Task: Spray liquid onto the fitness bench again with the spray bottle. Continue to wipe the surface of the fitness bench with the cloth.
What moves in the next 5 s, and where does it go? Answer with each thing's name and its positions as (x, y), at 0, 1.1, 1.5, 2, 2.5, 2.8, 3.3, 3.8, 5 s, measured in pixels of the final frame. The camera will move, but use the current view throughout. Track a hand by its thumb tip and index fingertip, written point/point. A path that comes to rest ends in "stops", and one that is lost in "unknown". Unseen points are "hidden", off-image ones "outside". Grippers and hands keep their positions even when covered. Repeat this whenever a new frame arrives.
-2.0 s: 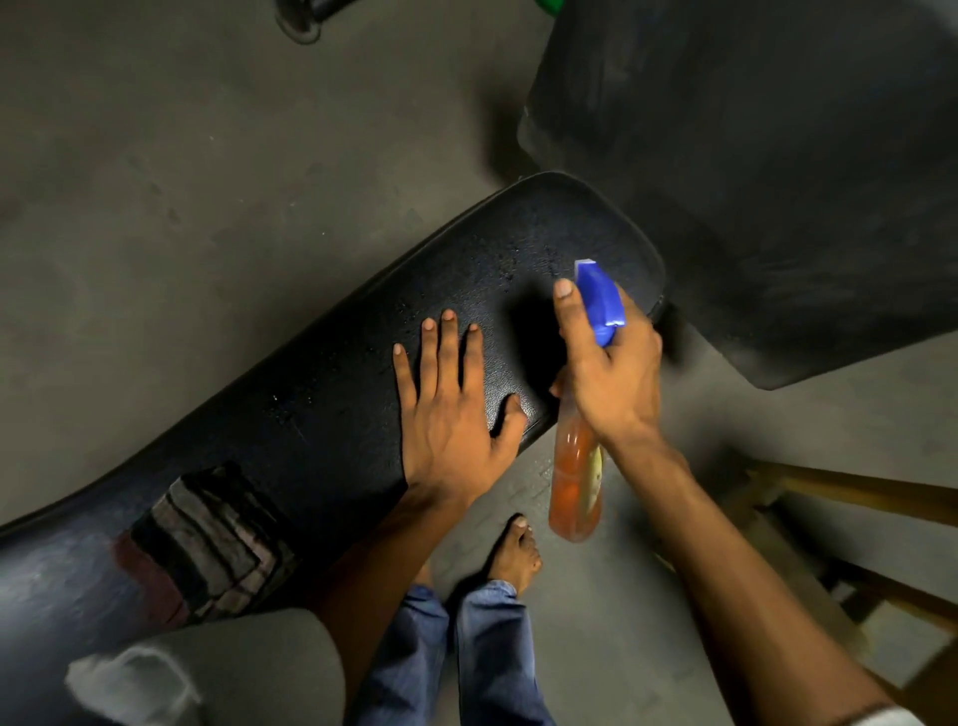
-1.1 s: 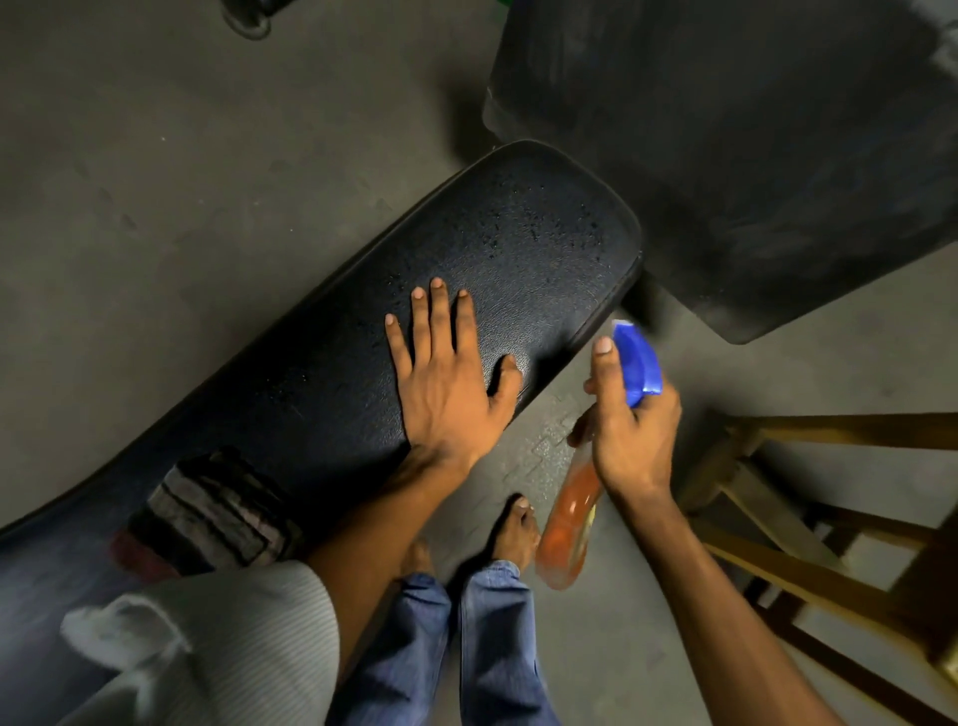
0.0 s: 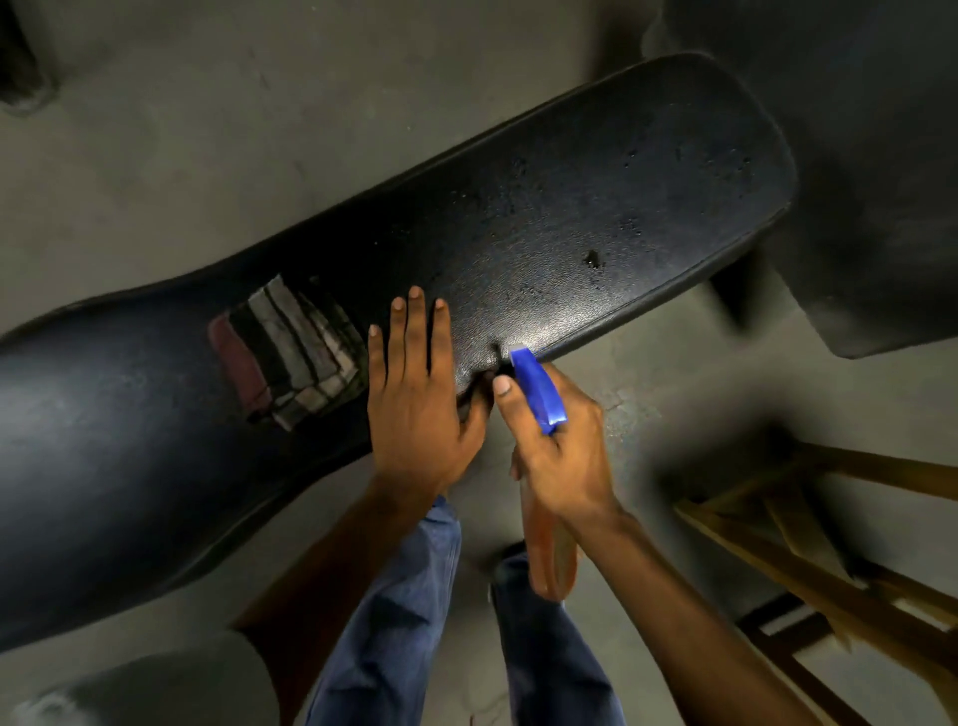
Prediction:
spray bottle with blue trigger and orange liquid: (545, 479) (625, 445) (608, 457) (506, 470) (34, 510) outside outside outside outside
folded striped cloth: (286, 352) (286, 352) (286, 352) (286, 352) (286, 352) (286, 352) (286, 352) (276, 346) (408, 225)
left hand: (479, 377)/(429, 302) (497, 362)/(444, 291) (498, 363)/(447, 294) (474, 462)/(450, 395) (159, 532)/(149, 481) outside (39, 487)/outside (185, 457)/(131, 436) (313, 289)/(304, 257)
right hand: (502, 376)/(518, 404) (627, 319)/(626, 359) (610, 336)/(603, 351) (474, 364)/(490, 374) outside outside (5, 502)/outside (210, 361)/(215, 333) (356, 224)/(349, 172)

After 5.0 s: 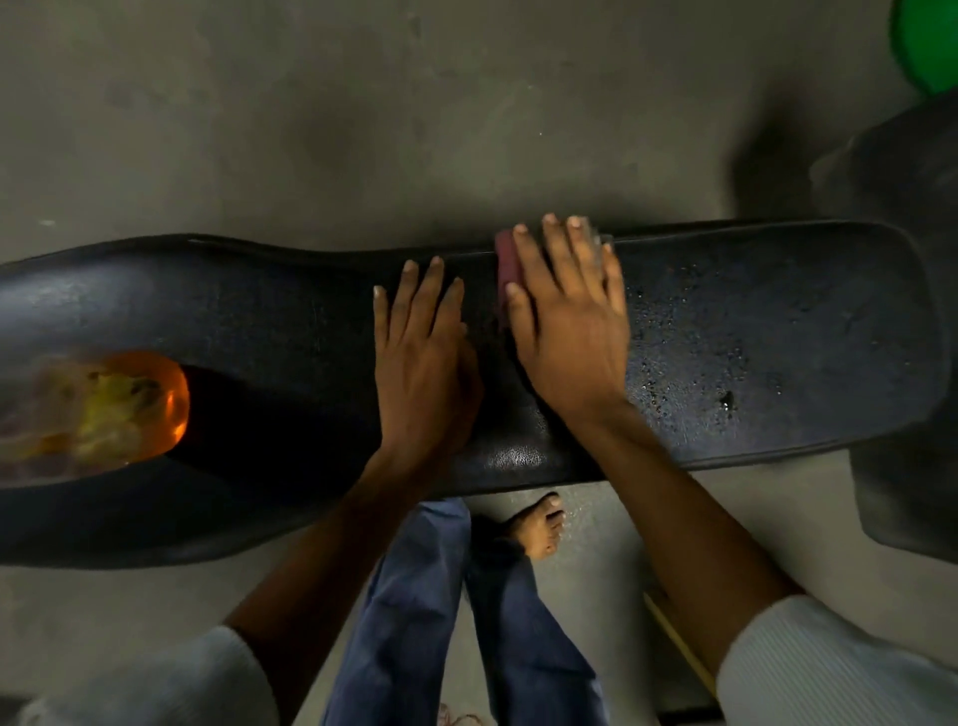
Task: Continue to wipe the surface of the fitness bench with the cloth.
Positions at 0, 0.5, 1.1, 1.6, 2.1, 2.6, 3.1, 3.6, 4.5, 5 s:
folded striped cloth: (554, 284) (642, 286) (717, 325) (775, 325) (826, 308) (869, 283) (865, 286) (806, 385) (667, 392) (581, 407)
left hand: (453, 328)/(449, 285) (519, 318)/(511, 263) (595, 320)/(599, 265) (652, 318)/(655, 248) (719, 313)/(725, 248) (764, 294)/(766, 238) (770, 298)/(784, 248) (772, 298)/(786, 248) (605, 343)/(608, 291) (540, 334)/(535, 279)
right hand: (521, 280)/(533, 223) (612, 275)/(640, 222) (706, 310)/(739, 260) (771, 307)/(808, 260) (833, 290)/(865, 245) (882, 257)/(908, 216) (887, 264)/(915, 223) (817, 374)/(842, 331) (649, 383)/(674, 333) (543, 405)/(563, 354)

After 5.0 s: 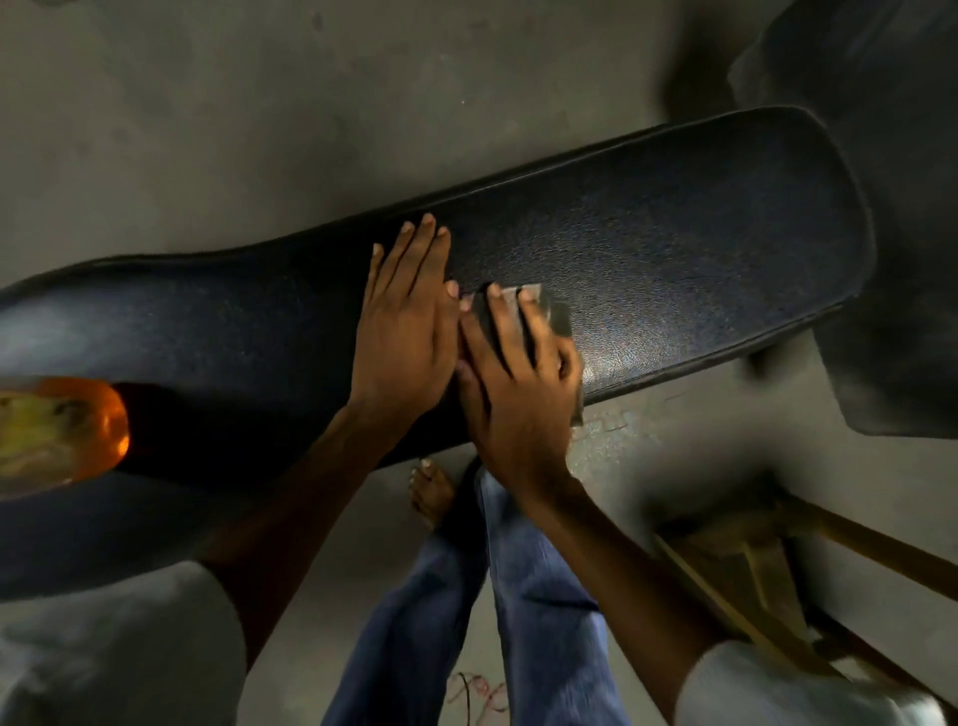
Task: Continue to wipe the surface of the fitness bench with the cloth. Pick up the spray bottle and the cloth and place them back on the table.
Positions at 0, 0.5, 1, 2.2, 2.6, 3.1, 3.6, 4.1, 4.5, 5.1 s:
spray bottle with blue trigger and orange liquid: (45, 434) (45, 434) (45, 434) (45, 434) (45, 434) (45, 434) (45, 434) (45, 434) (80, 380) (416, 286)
folded striped cloth: (518, 350) (475, 374) (358, 359) (427, 309) (607, 261) (363, 328) (323, 339) (293, 344) (191, 357) (601, 386)
left hand: (443, 280)/(433, 229) (460, 342)/(447, 286) (371, 370)/(333, 323) (368, 326)/(352, 276) (393, 331)/(379, 275) (245, 372)/(226, 327) (290, 379)/(277, 357) (68, 494)/outside outside (435, 363)/(380, 353)
right hand: (469, 352)/(479, 299) (540, 350)/(529, 291) (533, 321)/(532, 271) (399, 312)/(395, 248) (592, 251)/(630, 197) (321, 323)/(333, 261) (318, 324)/(368, 276) (291, 342)/(320, 319) (186, 353)/(204, 325) (606, 392)/(625, 370)

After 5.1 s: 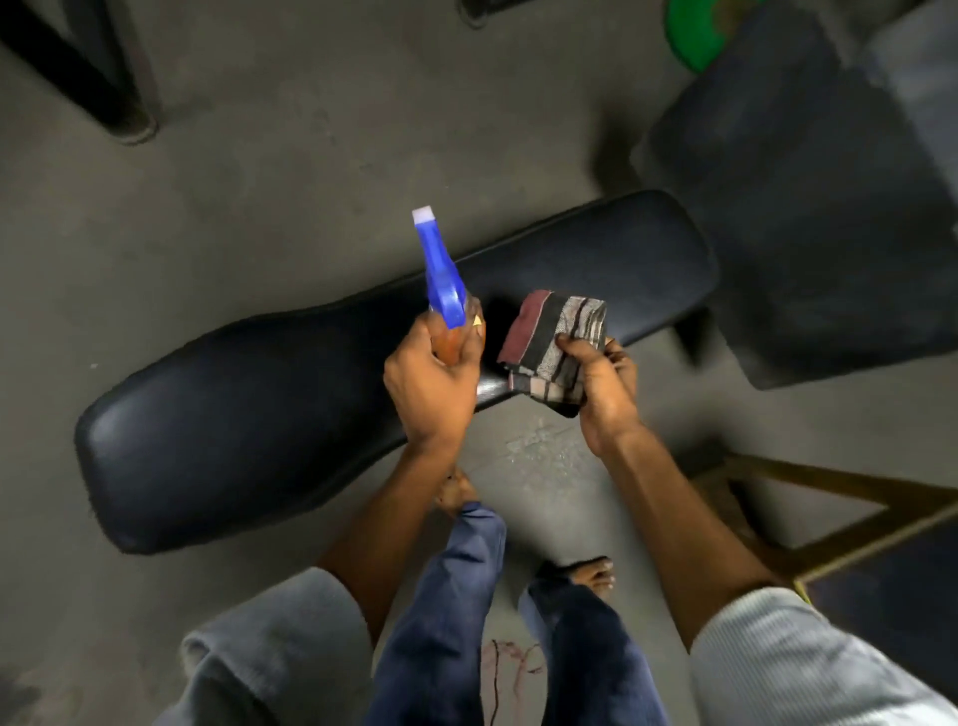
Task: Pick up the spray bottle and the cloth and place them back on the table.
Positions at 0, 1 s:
spray bottle with blue trigger and orange liquid: (448, 311) outside
folded striped cloth: (554, 347) outside
left hand: (475, 332)/(450, 333) outside
right hand: (555, 347)/(566, 340) outside

